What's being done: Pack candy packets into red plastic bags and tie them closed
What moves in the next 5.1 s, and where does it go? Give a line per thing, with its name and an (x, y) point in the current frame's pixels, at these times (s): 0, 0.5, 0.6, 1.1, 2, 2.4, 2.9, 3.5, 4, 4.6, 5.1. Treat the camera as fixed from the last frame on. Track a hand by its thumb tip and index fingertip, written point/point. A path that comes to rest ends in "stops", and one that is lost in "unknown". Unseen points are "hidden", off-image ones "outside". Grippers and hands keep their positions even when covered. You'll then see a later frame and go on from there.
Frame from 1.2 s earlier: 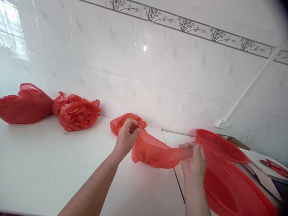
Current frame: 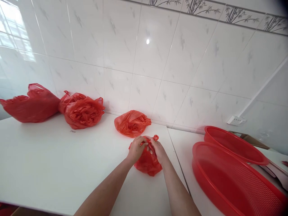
red plastic bag with candy: (148, 160) (147, 163) (147, 162) (149, 158) (148, 156) (147, 157) (150, 153) (150, 154) (149, 153) (149, 154) (147, 153)
left hand: (146, 144)/(148, 147) (146, 148)/(146, 150) (146, 148)/(146, 151) (147, 151)/(147, 152) unknown
right hand: (153, 138)/(146, 144) (149, 153)/(146, 144) (151, 152)/(150, 143) (158, 146)/(158, 144) (145, 157)/(145, 151) (146, 153)/(149, 157) (152, 147)/(151, 149) (163, 144)/(157, 143) (167, 143)/(164, 145) (149, 155)/(151, 143) (145, 150)/(144, 153)

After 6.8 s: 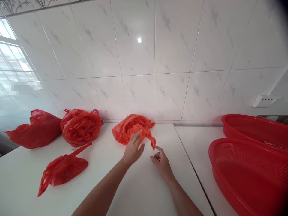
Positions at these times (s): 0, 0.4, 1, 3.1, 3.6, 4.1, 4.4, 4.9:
thin red plastic bag: (146, 134) (148, 151) (150, 146) (160, 158) (157, 164) (147, 165) (147, 167) (152, 171)
left hand: (143, 144)/(145, 135) (143, 161)/(147, 156) (139, 156)/(140, 150) (131, 157)/(132, 155) (152, 179)/(156, 183) (146, 166)/(143, 148) (147, 174)/(147, 151) (144, 180)/(150, 160)
right hand: (152, 157)/(155, 147) (159, 152)/(157, 151) (152, 162)/(149, 154) unknown

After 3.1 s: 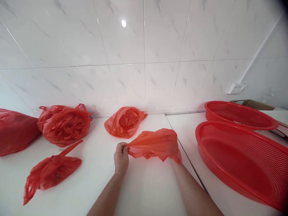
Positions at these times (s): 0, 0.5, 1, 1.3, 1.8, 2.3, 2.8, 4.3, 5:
thin red plastic bag: (155, 145) (152, 151) (141, 154) (141, 156) (146, 159) (146, 157) (148, 154) (147, 156) (146, 156)
left hand: (128, 148)/(129, 146) (150, 163)/(154, 166) (143, 153)/(139, 138) (144, 161)/(143, 141) (142, 166)/(147, 148) (140, 164)/(142, 150) (145, 159)/(147, 149) (143, 165)/(142, 144) (141, 164)/(140, 148)

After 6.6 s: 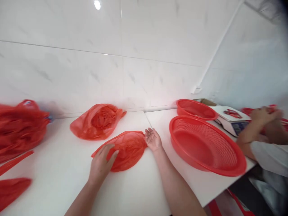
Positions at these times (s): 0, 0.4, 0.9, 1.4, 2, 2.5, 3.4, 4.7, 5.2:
thin red plastic bag: (124, 150) (123, 143) stops
left hand: (118, 152)/(116, 146) (127, 161)/(132, 155) (130, 160)/(131, 153) (130, 161)/(131, 156) (130, 161)/(131, 157) (130, 161)/(131, 158) (131, 161)/(133, 158) (131, 156)/(130, 146) (130, 156)/(129, 145)
right hand: (153, 129)/(150, 129) (157, 128)/(155, 128) (165, 128)/(162, 127) (165, 132)/(166, 131) (143, 140)/(140, 138) (143, 141)/(139, 141) (223, 155)/(224, 151) unknown

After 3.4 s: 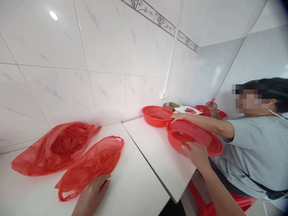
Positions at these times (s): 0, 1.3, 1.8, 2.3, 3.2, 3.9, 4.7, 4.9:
thin red plastic bag: (92, 165) (92, 165) (92, 165) (92, 165) (108, 170) (109, 165) stops
handful of candy packets: (180, 133) hidden hidden hidden (108, 169) (112, 164) (107, 167) (107, 167)
left hand: (109, 181)/(110, 177) (108, 176)/(106, 164) (107, 175)/(105, 164) (106, 179)/(105, 167) (104, 188)/(112, 182) (90, 177)/(85, 170) (87, 179)/(77, 170) (89, 179)/(79, 170)

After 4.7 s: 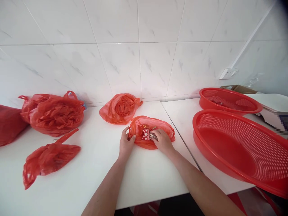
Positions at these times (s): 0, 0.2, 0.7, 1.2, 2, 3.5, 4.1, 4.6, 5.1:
left hand: (135, 135)/(129, 127) (136, 136)/(130, 128) (136, 136)/(131, 128) (138, 136)/(132, 128) (145, 140)/(142, 131) (138, 139)/(138, 133) (138, 139)/(139, 134) (145, 141)/(147, 133) (140, 141)/(144, 142)
right hand: (154, 138)/(150, 134) (158, 135)/(154, 131) (164, 129)/(165, 125) (155, 134)/(154, 134) (150, 140)/(149, 142) (163, 131)/(162, 129) (164, 131)/(165, 132) (153, 138)/(153, 139) (149, 142)/(150, 142)

